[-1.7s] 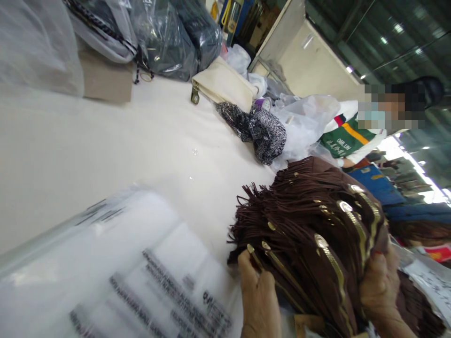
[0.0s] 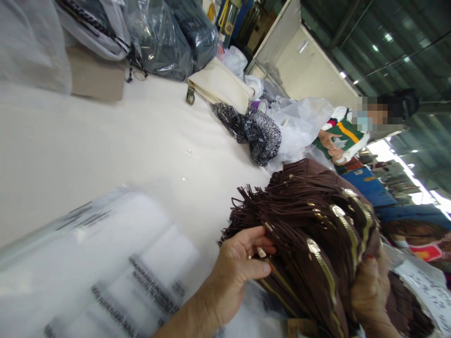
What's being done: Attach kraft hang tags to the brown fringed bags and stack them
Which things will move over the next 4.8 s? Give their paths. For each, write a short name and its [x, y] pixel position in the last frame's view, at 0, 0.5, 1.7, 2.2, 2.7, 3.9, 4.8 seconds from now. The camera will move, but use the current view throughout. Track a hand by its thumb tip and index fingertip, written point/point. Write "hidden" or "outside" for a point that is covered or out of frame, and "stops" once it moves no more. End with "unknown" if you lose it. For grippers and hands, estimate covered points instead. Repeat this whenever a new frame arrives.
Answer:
stack of brown fringed bags: [310, 244] [310, 245] [315, 247] [313, 250] [317, 252] [317, 250] [334, 254]
left hand: [276, 274]/[270, 231] [270, 272]/[273, 234] [313, 250]/[304, 225] [353, 186]/[357, 197] [356, 193]/[358, 196] [345, 191]/[334, 197] [355, 192]/[352, 201]

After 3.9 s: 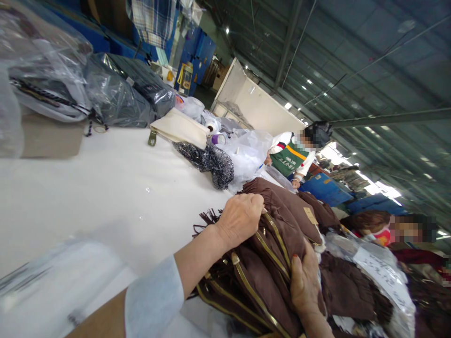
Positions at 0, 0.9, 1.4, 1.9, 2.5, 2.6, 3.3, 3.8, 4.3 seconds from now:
left hand: [261, 205]/[259, 210] [267, 205]/[266, 212] [265, 213]/[260, 219] [235, 200]/[229, 204] [273, 220]/[266, 220] [266, 223]/[264, 224] [277, 214]/[264, 224] [250, 209]/[249, 219] [260, 214]/[266, 217]

